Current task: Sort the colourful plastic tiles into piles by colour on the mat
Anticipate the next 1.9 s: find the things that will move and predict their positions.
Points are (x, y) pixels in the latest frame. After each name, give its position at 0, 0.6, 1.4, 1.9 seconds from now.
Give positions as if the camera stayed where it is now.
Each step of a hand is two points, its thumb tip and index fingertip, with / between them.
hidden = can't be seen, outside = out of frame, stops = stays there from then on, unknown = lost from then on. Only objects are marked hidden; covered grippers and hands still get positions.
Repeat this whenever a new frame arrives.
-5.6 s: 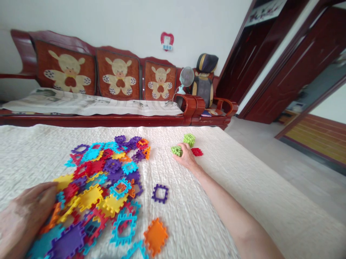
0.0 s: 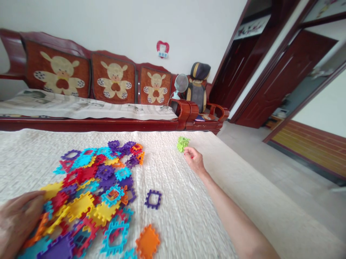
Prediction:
purple square frame tile: (153, 199) (155, 197) (156, 191) (157, 192)
right hand: (186, 154)/(183, 149) (157, 201)/(152, 185) (155, 201)/(152, 187) (155, 191)/(153, 190)

